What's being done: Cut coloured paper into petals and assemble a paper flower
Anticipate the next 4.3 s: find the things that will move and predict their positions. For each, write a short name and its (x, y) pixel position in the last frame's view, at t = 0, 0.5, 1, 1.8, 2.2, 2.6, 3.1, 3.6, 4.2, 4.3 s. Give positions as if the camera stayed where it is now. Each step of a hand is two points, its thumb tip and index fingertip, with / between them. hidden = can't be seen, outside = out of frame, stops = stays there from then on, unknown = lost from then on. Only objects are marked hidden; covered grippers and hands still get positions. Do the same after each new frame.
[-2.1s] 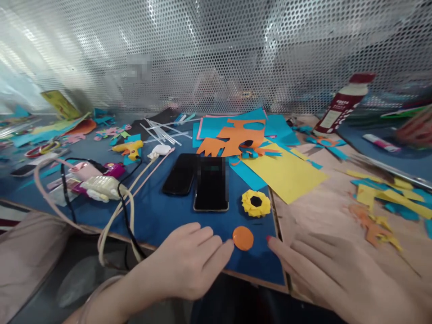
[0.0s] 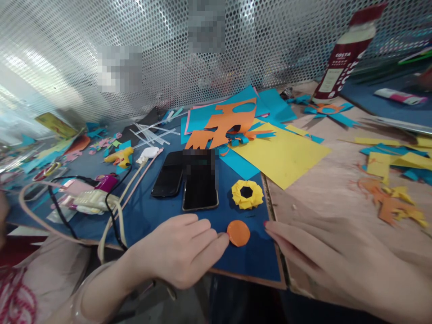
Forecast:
orange paper disc: (238, 233) (235, 232) (248, 193) (244, 190) (245, 192) (246, 192) (246, 194) (248, 199) (234, 157) (243, 162)
yellow paper flower: (247, 194) (247, 194) (247, 194) (247, 194) (247, 194) (247, 194) (247, 194) (247, 194) (231, 157) (238, 161)
left hand: (215, 249)/(226, 239) (214, 244)/(223, 235) (234, 193)/(229, 195) (240, 193)/(226, 193) (238, 195)/(226, 192) (239, 194)/(229, 194) (243, 194)/(232, 195) (251, 217)/(238, 169) (220, 143)/(247, 154) (226, 148)/(254, 162)

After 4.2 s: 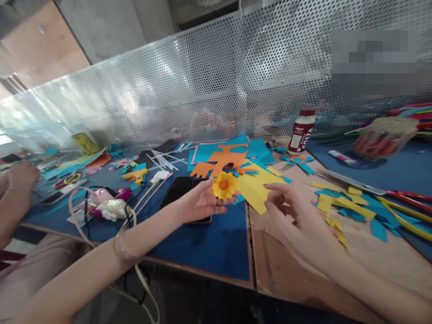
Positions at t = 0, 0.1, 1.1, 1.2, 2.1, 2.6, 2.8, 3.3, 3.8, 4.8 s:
orange paper disc: (223, 184) (228, 188) (229, 232) (229, 232) (228, 235) (229, 235) (230, 236) (228, 236) (226, 227) (239, 214)
yellow paper flower: (224, 185) (229, 189) (231, 234) (232, 235) (231, 239) (231, 239) (232, 240) (231, 240) (230, 235) (240, 215)
left hand: (216, 176)/(232, 184) (219, 179)/(236, 189) (226, 255)/(229, 223) (225, 252)/(227, 220) (212, 256)/(223, 239) (214, 255)/(223, 236) (216, 261)/(225, 237) (218, 257)/(224, 225) (221, 241)/(227, 227) (236, 213)/(234, 213)
right hand: (268, 201)/(264, 192) (268, 202)/(264, 193) (250, 238)/(234, 229) (247, 240)/(233, 226) (239, 243)/(228, 218) (240, 242)/(227, 217) (239, 243)/(227, 218) (238, 247)/(227, 218) (236, 233)/(227, 225) (243, 210)/(243, 212)

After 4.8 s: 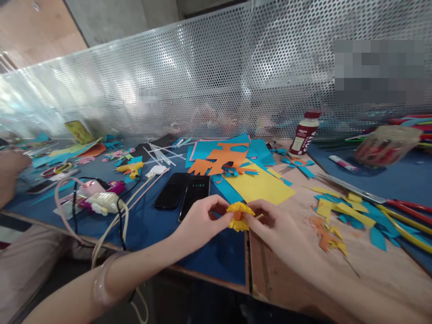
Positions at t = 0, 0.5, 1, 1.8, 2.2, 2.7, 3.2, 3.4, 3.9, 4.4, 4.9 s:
orange paper disc: (238, 215) (239, 214) (240, 215) (245, 227) (245, 230) (240, 218) (241, 214) (241, 214) (243, 221) stops
yellow paper flower: (239, 216) (240, 214) (240, 216) (247, 227) (247, 231) (242, 219) (242, 215) (242, 215) (244, 220) (244, 221) (244, 224)
left hand: (236, 214)/(233, 213) (235, 211)/(234, 212) (235, 212)/(232, 212) (240, 220)/(237, 220) (240, 221)/(238, 223) (234, 212)/(232, 213) (238, 221)/(232, 211) (237, 221)/(232, 210) (237, 225)/(234, 208) (239, 221)/(235, 215) (238, 217)/(236, 222)
right hand: (243, 211)/(242, 213) (245, 211)/(244, 214) (246, 210)/(245, 215) (243, 216)/(244, 224) (244, 220)/(244, 226) (243, 217)/(243, 224) (244, 216)/(247, 225) (243, 218)/(244, 223) (241, 224)/(239, 227) (239, 226)/(237, 227) (243, 220)/(240, 225)

